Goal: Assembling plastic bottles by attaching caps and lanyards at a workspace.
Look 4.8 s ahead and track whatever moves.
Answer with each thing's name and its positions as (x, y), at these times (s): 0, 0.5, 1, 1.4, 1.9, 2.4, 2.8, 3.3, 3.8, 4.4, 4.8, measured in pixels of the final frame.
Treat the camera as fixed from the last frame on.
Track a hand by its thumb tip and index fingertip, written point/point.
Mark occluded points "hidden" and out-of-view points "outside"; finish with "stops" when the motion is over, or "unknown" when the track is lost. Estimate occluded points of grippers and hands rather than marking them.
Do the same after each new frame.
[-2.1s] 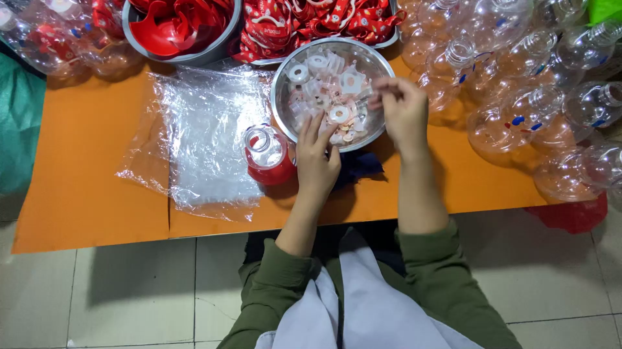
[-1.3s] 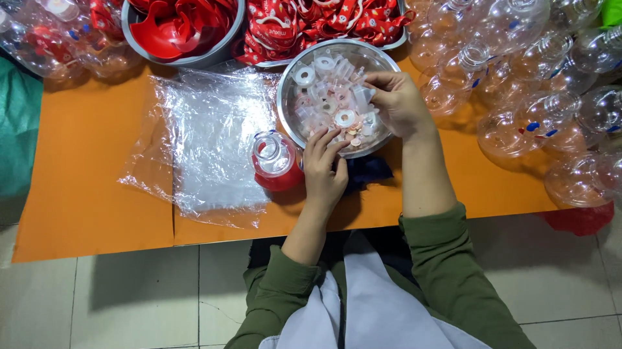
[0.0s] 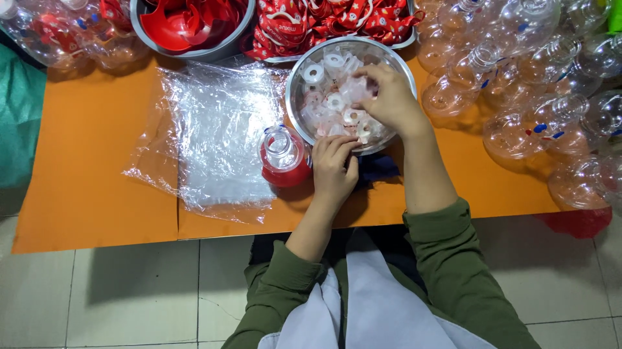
left hand: (351, 154)/(358, 144) (348, 152)/(346, 151) (350, 151)/(350, 144) (351, 149)/(354, 143) (351, 150)/(356, 140) (343, 154)/(351, 154) (352, 153)/(361, 139) (358, 157)/(364, 141) (360, 159)/(364, 144) (361, 158)/(365, 146) (360, 158)/(360, 150)
right hand: (353, 105)/(352, 77) (334, 122)/(334, 113) (336, 120)/(342, 109) (367, 121)/(363, 102) (378, 114)/(376, 101) (372, 114)/(369, 92) (336, 86)/(330, 78) (322, 77)/(322, 76) (358, 80)/(349, 74) (342, 83)/(337, 81) (327, 78)/(333, 77)

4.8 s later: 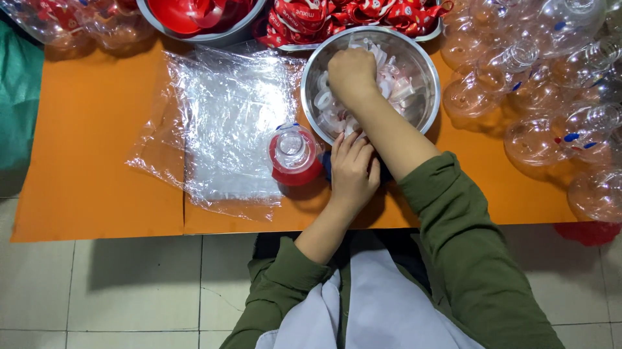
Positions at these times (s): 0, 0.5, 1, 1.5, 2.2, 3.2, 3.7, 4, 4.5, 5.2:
navy blue cloth: (385, 173) (385, 173) (385, 173) (385, 173) (377, 179) (362, 190) (364, 182) (375, 182) (374, 194) (375, 197)
clear plastic bottle cap: hidden hidden hidden (366, 163) (353, 169) (335, 175) (343, 177) (343, 183) stops
left hand: (372, 158)/(373, 149) (374, 158)/(378, 145) (369, 147)/(374, 140) (364, 172)/(364, 146) (340, 167)/(346, 166) (326, 188)/(331, 171) (346, 192)/(336, 175) (356, 187)/(349, 180) (349, 186)/(345, 176) (349, 194)/(347, 182)
right hand: (340, 70)/(345, 69) (345, 83)/(351, 84) (372, 126)/(370, 96) (378, 182)/(384, 140) (376, 175)/(399, 175) (360, 194)/(361, 156) (370, 178)/(370, 152) (379, 188)/(379, 165) (378, 181)/(360, 176) (376, 198)/(362, 183)

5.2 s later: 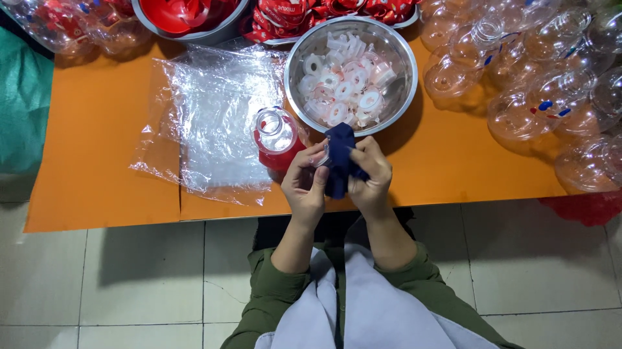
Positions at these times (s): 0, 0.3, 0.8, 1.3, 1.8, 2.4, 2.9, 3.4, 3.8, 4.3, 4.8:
navy blue cloth: (341, 158) (336, 158) (335, 160) (338, 161) (338, 167) (330, 168) (327, 176) (327, 176) (327, 170) (323, 176) (320, 176)
clear plastic bottle cap: (321, 155) (318, 157) (313, 162) (317, 159) (320, 153) (310, 167) (308, 163) (307, 172) (310, 177) (301, 173) (300, 176)
left hand: (325, 164)/(323, 155) (325, 160)/(322, 148) (324, 162)/(321, 150) (329, 173)/(323, 167) (324, 167)/(302, 134) (311, 178)/(296, 141) (299, 179)/(290, 140) (303, 181)/(298, 148) (305, 185)/(306, 150) (307, 183)/(299, 147) (287, 181)/(301, 151)
right hand: (347, 164)/(336, 153) (340, 152)/(331, 144) (348, 179)/(329, 151) (338, 171)/(330, 163) (340, 192)/(335, 171) (329, 182)/(322, 180) (334, 221)/(321, 185) (323, 186)/(318, 180) (326, 172)/(320, 179) (322, 195)/(315, 187) (326, 182)/(313, 173)

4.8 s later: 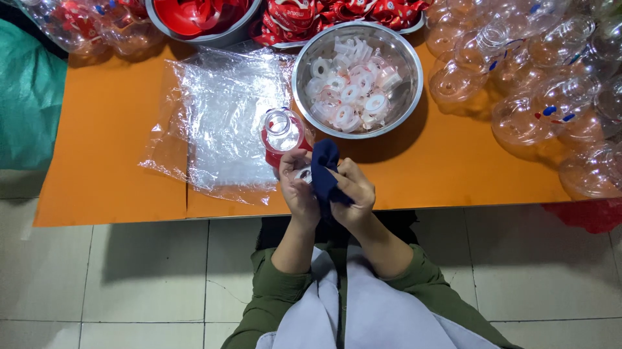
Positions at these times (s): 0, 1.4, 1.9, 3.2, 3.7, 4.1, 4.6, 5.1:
navy blue cloth: (326, 174) (353, 176) (341, 164) (334, 181) (337, 183) (339, 181) (335, 184) (340, 177)
clear plastic bottle cap: (305, 175) (333, 180) (323, 188) (318, 164) (318, 165) (315, 164) (315, 171) (309, 171)
left hand: (293, 180)/(306, 151) (324, 193)/(338, 155) (293, 176)/(343, 166) (300, 171)/(308, 141) (310, 175)/(310, 140) (308, 171)/(304, 138) (312, 180)/(307, 142) (306, 185)/(294, 139)
right hand: (331, 181)/(318, 172) (347, 169)/(355, 164) (350, 167)/(338, 161) (328, 195)/(319, 179) (332, 200)/(323, 180) (335, 193)/(328, 174) (330, 201)/(323, 178) (335, 182)/(330, 160)

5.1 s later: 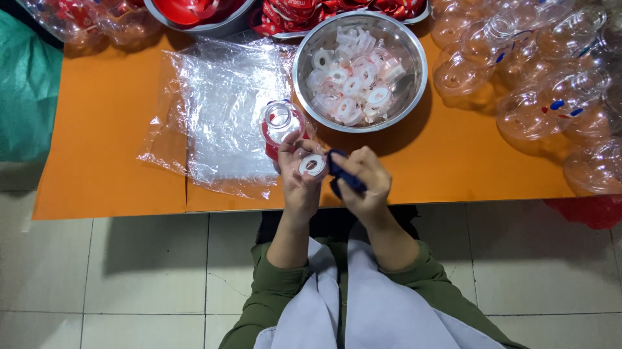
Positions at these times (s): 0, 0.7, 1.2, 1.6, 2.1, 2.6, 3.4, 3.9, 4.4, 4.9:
navy blue cloth: (343, 173) (334, 192) (339, 193) (333, 183) (348, 176) (334, 169) (344, 169) (350, 167) (347, 172) (357, 168)
clear plastic bottle cap: (312, 166) (311, 171) (316, 165) (312, 169) (316, 168) (312, 166) (322, 168) (330, 168) (330, 165) (328, 162)
left hand: (308, 181)/(297, 133) (292, 171)/(321, 151) (313, 170)/(325, 148) (293, 169)/(320, 152) (290, 165)/(319, 150) (285, 156)/(311, 151) (307, 151)/(334, 149) (311, 152)/(335, 154) (309, 150)/(336, 151) (312, 155)/(324, 148)
right hand: (338, 177)/(333, 155) (322, 187)/(312, 181) (331, 186)/(321, 184) (324, 182)/(320, 180) (342, 175)/(333, 164) (334, 170)/(321, 163) (336, 163)/(330, 157) (342, 160)/(338, 157) (343, 171)/(333, 168) (345, 163)/(343, 158)

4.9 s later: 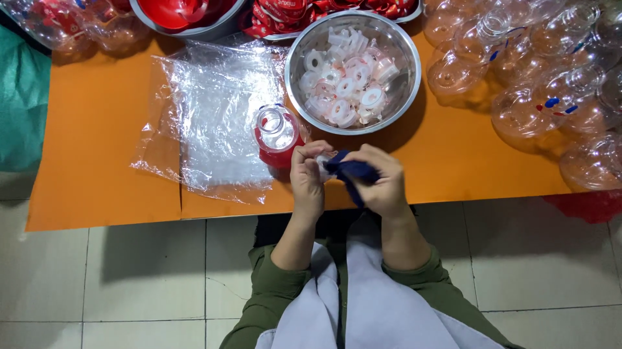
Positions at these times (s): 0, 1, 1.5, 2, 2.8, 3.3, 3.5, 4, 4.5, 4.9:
navy blue cloth: (353, 173) (343, 175) (349, 188) (336, 184) (338, 174) (346, 163) (340, 154) (350, 167) stops
clear plastic bottle cap: (324, 166) (324, 153) (329, 157) (321, 161) (320, 156) (311, 160) (319, 159) (318, 154) (330, 151) (333, 162)
small pale pink plastic ring: hidden hidden hidden hidden hidden hidden hidden (357, 157) (368, 156) (351, 208)
left hand: (307, 160)/(320, 152) (310, 160)/(313, 170) (319, 169)/(317, 171) (315, 173)/(312, 173) (313, 170)/(312, 174) (299, 172)/(301, 173) (305, 171)/(308, 171) (296, 162)/(308, 168) (318, 156)/(328, 144) (315, 157)/(320, 144)
right hand: (340, 167)/(338, 162) (338, 173)/(329, 161) (333, 173)/(329, 172) (337, 180)/(317, 170) (331, 160)/(326, 151) (349, 160)/(353, 152) (342, 160)/(338, 156) (346, 174)/(342, 145) (368, 160)/(374, 156) (343, 209)/(352, 198)

